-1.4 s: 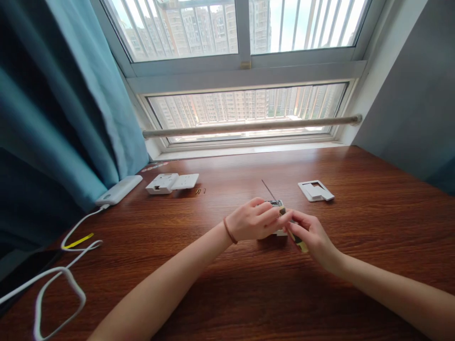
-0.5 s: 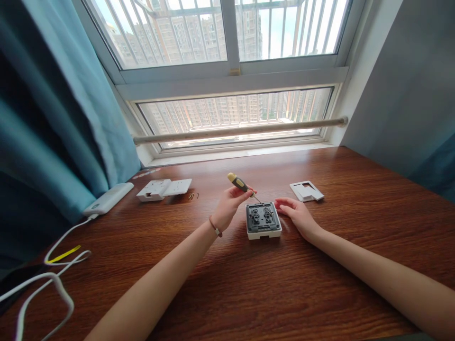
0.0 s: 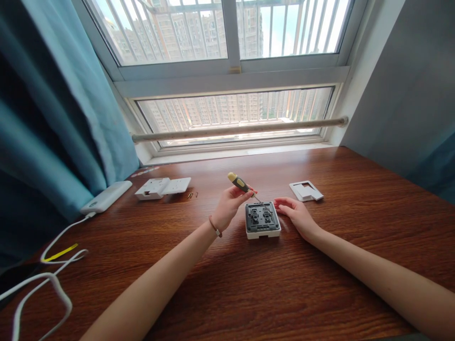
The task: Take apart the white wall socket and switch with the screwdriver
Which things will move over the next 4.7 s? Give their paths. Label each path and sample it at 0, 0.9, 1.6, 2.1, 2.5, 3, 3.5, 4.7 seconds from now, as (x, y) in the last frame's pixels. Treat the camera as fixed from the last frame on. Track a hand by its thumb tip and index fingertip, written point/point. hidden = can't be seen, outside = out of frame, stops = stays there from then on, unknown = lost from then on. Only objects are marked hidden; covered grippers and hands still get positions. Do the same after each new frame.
yellow and black screwdriver: (242, 187) (249, 182) (247, 182) (252, 181) (252, 182) (255, 183) (260, 190) (253, 183)
left hand: (255, 193)/(255, 191) (262, 188)/(260, 184) (258, 192)/(258, 180) (260, 192)/(260, 186) (261, 194)/(261, 187) (265, 196)/(264, 189) (274, 199)/(268, 197) (266, 190)/(264, 185)
right hand: (278, 206)/(275, 201) (280, 236)/(267, 200) (277, 237)/(266, 201) stops

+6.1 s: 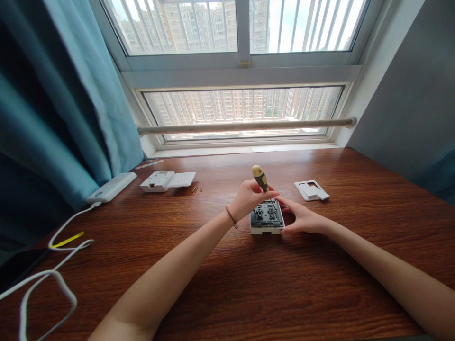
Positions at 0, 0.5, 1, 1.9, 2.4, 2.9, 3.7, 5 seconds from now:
left hand: (279, 195)/(275, 193) (272, 189)/(275, 181) (275, 190)/(270, 173) (271, 189)/(270, 174) (274, 191)/(270, 174) (275, 192)/(268, 180) (276, 196)/(269, 184) (270, 187)/(270, 176)

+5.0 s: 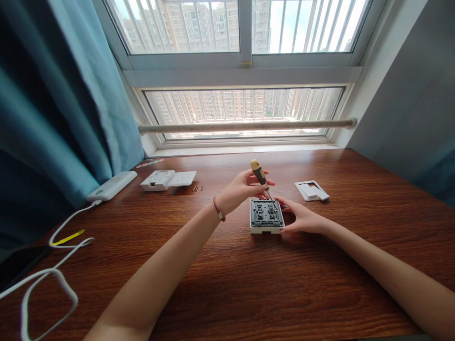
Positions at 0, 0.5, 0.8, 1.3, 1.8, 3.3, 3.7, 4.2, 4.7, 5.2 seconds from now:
left hand: (271, 187)/(271, 175) (277, 191)/(274, 180) (274, 195)/(277, 182) (281, 194)/(277, 185) (276, 193)/(276, 187) (283, 198)/(279, 191) (281, 196)/(275, 189) (282, 195)/(277, 185) (282, 197)/(274, 190) (276, 195)/(279, 187)

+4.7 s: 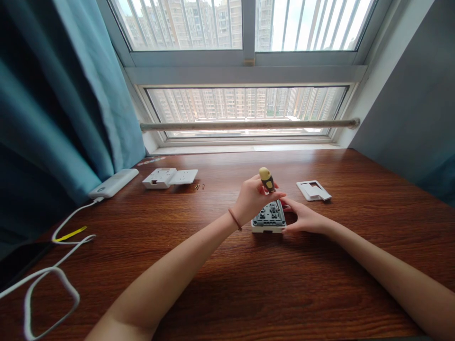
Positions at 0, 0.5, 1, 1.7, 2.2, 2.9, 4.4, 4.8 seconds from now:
yellow and black screwdriver: (269, 185) (268, 181) (266, 184) (240, 202) (244, 203) (243, 202) (202, 183) (202, 181)
left hand: (284, 196)/(277, 190) (279, 194)/(282, 186) (284, 193)/(275, 195) (254, 201)/(245, 209) (257, 206)/(251, 211) (255, 204)/(250, 212) (206, 190)/(202, 191) (207, 188)/(203, 189)
right hand: (283, 232)/(273, 197) (283, 232)/(273, 197) (283, 232)/(273, 197) (282, 210)/(279, 209) (279, 207)/(279, 209) (282, 206)/(281, 208) (284, 213)/(282, 217) (284, 212)/(283, 217)

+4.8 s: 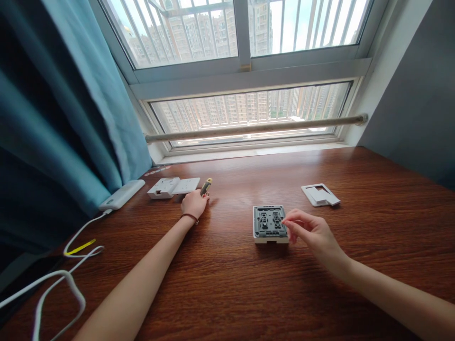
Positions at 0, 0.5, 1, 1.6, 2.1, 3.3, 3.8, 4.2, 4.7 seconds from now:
yellow and black screwdriver: (205, 189) (218, 191) (265, 255) (295, 204) (294, 209) stops
dark grey switch mechanism: (269, 222) (269, 222) (269, 222) (271, 221) (270, 222) (270, 220) (276, 235) (281, 230) (297, 209)
white switch back box: (270, 239) (270, 239) (271, 238) (273, 238) (273, 238) (277, 239) (277, 239) (277, 239) (270, 226)
left hand: (209, 196)/(206, 197) (227, 198)/(223, 198) (265, 238)/(266, 238) (266, 238)/(259, 203) (268, 241)/(261, 207) (268, 242)/(258, 214) (250, 231)/(257, 224) (259, 234)/(262, 225) (273, 248)/(262, 209)
right hand: (286, 224)/(285, 228) (286, 224)/(285, 228) (274, 268)/(269, 258) (296, 206)/(298, 207) (295, 211)/(298, 210) (287, 225)/(288, 200) (289, 232)/(287, 220) (291, 232)/(290, 214) (308, 200)/(302, 200)

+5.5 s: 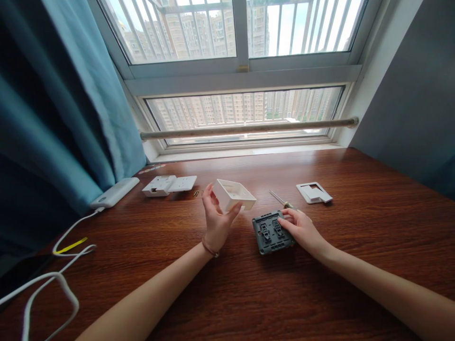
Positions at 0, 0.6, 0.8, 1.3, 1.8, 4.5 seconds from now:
white switch back box: (234, 195) (241, 206) (247, 211) (260, 219) (262, 223) (141, 211)
left hand: (242, 204)/(215, 185) (256, 221)/(223, 193) (258, 226)/(232, 197) (260, 236)/(258, 212) (262, 239)/(267, 219) (145, 217)/(117, 209)

